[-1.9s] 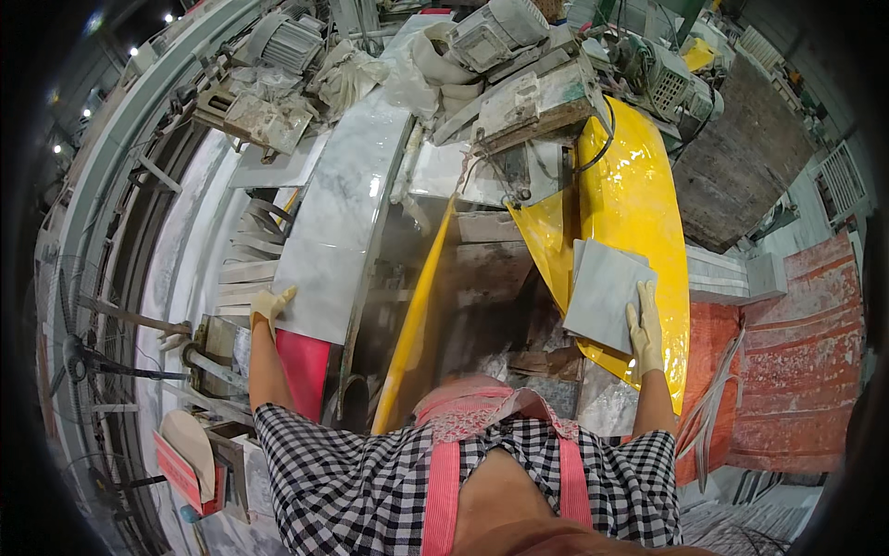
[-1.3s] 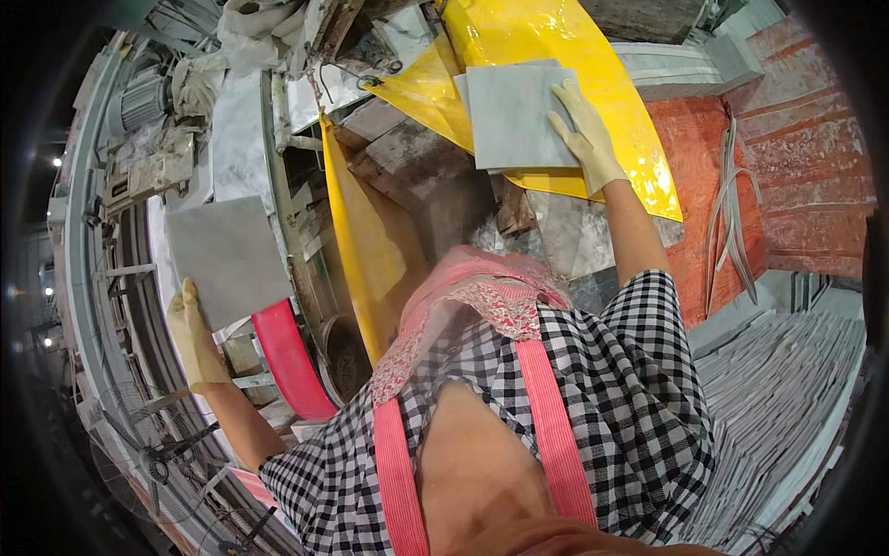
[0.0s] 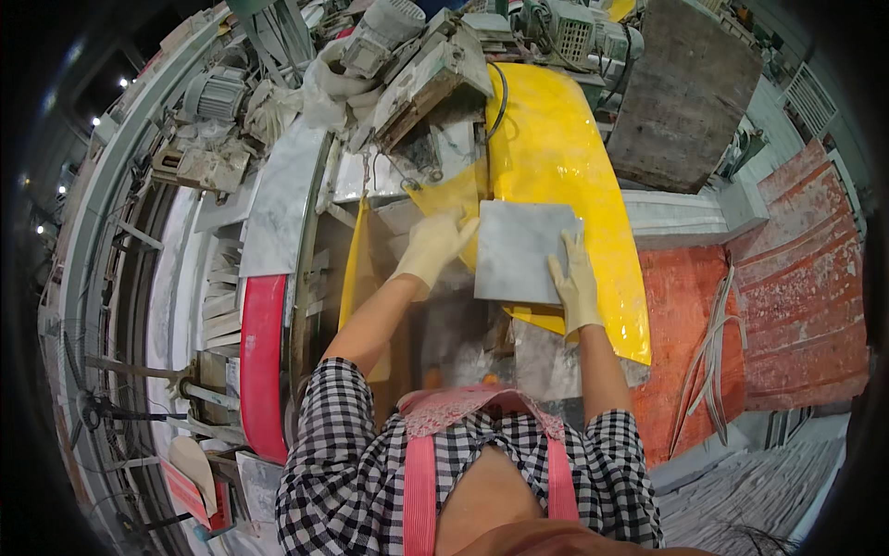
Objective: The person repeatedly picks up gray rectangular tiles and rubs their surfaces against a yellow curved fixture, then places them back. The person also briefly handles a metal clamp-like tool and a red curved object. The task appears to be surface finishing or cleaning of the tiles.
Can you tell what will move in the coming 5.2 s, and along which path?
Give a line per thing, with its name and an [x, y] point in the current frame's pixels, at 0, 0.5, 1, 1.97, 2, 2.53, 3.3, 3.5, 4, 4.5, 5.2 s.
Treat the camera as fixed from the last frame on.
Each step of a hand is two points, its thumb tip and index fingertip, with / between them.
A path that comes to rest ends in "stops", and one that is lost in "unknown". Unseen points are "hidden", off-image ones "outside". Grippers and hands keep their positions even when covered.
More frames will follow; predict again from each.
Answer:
left hand: [477, 222]/[461, 222] [482, 283]/[473, 266] [466, 284]/[464, 264] [483, 279]/[476, 244] [483, 279]/[475, 244] [493, 277]/[472, 238] [282, 276]/[266, 263] [292, 281]/[274, 267] stops
right hand: [552, 258]/[565, 234] [555, 255]/[569, 229] [550, 259]/[566, 232] [533, 258]/[565, 231] [533, 258]/[565, 230] [539, 260]/[568, 231] [562, 264]/[583, 236] [568, 266]/[586, 238] [585, 272]/[599, 242] [583, 272]/[599, 243] [576, 267]/[593, 240]

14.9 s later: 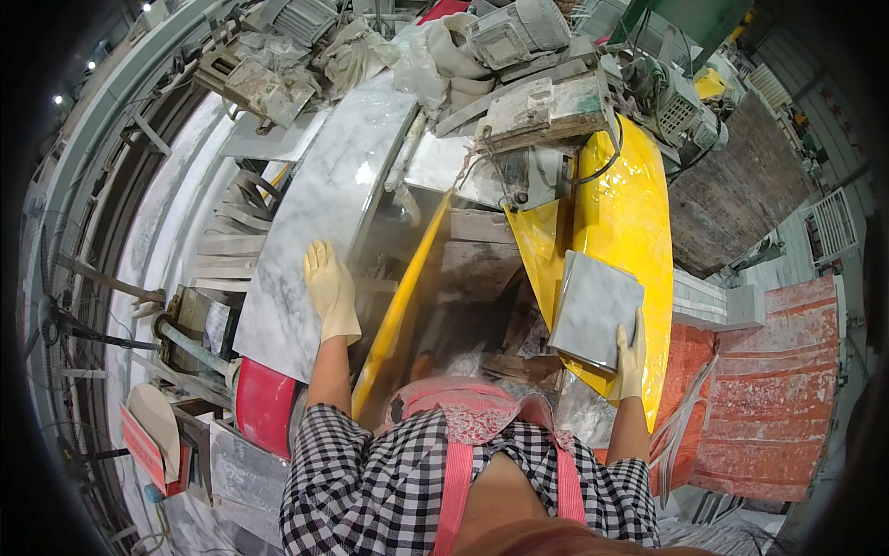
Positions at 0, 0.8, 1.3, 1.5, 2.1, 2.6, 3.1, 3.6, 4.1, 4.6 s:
gray marble tile: [279, 325] [279, 325] [281, 326] [270, 328] [294, 251] [582, 294] [579, 297] [577, 295] stops
stack of gray marble tiles: [596, 310] [596, 310] [596, 310] [596, 310] [596, 310] [596, 310] [576, 304] [577, 297] [582, 294] [584, 290]
left hand: [334, 260]/[326, 241] [335, 258]/[323, 239] [252, 309]/[235, 320] [236, 308]/[230, 325] [227, 261]/[236, 256] [545, 259]/[544, 273] [522, 220]/[504, 220] [552, 292]/[532, 284] [566, 273]/[555, 281] [557, 272]/[550, 277]
right hand: [620, 327]/[639, 307] [624, 323]/[640, 305] [623, 322]/[641, 305] [622, 320]/[640, 304] [611, 312]/[626, 297] [625, 306]/[626, 297] [606, 304]/[628, 290] [602, 304]/[626, 297] stops

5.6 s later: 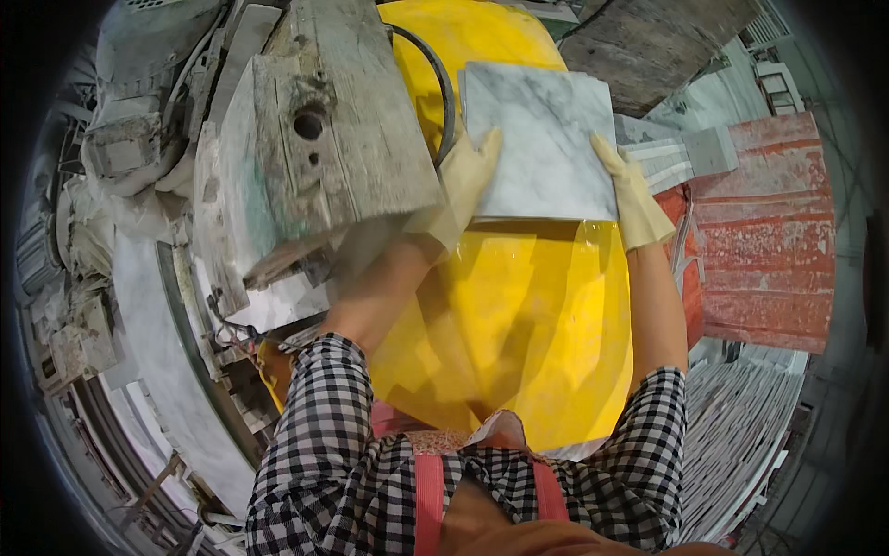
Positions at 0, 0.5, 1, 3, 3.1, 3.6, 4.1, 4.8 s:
gray marble tile: [539, 143] [490, 55] [483, 70] hidden hidden hidden hidden hidden
stack of gray marble tiles: [539, 143] [489, 54] [484, 71] hidden hidden [454, 28] stops
black rubber drive belt: [442, 86] [442, 86] [442, 86] hidden hidden outside [480, 38] [459, 181]
left hand: [497, 130]/[456, 113] [448, 54]/[406, 46] [541, 113]/[545, 91] outside outside unknown
right hand: [595, 136]/[588, 142] [537, 35]/[533, 47] [537, 34]/[534, 41] [571, 294]/[561, 280] [572, 296]/[562, 281] [574, 307]/[566, 291] [578, 317]/[570, 300] [563, 291]/[555, 274]

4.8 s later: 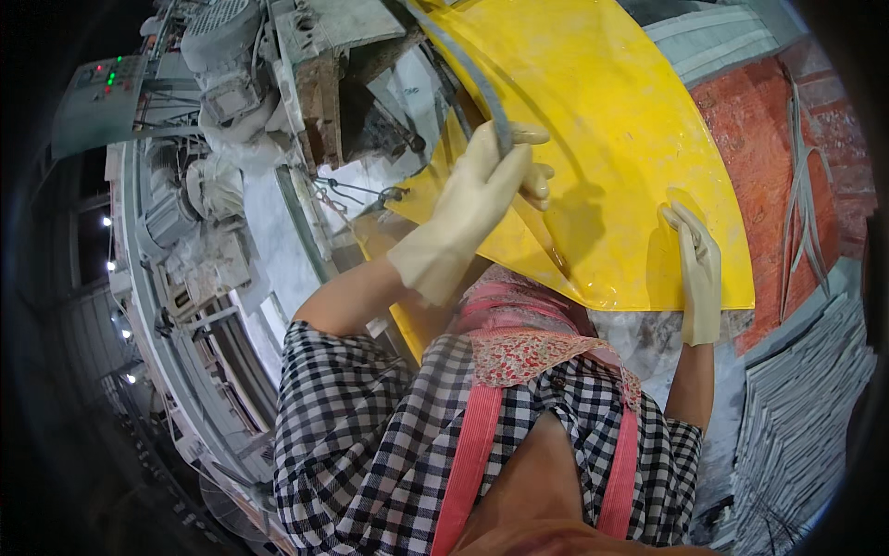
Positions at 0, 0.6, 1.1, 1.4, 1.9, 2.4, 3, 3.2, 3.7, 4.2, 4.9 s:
black rubber drive belt: [475, 86] [500, 54] [500, 50] [544, 73] [488, 68] [472, 89] [499, 42] [494, 39] [488, 41] [491, 28] [488, 33]
left hand: [523, 145]/[528, 134] [593, 90]/[593, 82] [577, 125]/[569, 115] [473, 69]/[477, 65] [423, 10]/[433, 13] [449, 30]/[439, 22] outside outside outside outside outside
right hand: [683, 225]/[674, 205] [694, 194]/[686, 181] [535, 65]/[529, 68] [548, 15]/[531, 24] [539, 87]/[521, 118] [494, 149]/[505, 177] [520, 80]/[511, 107] [514, 85]/[509, 111] [509, 91]/[507, 118] stops

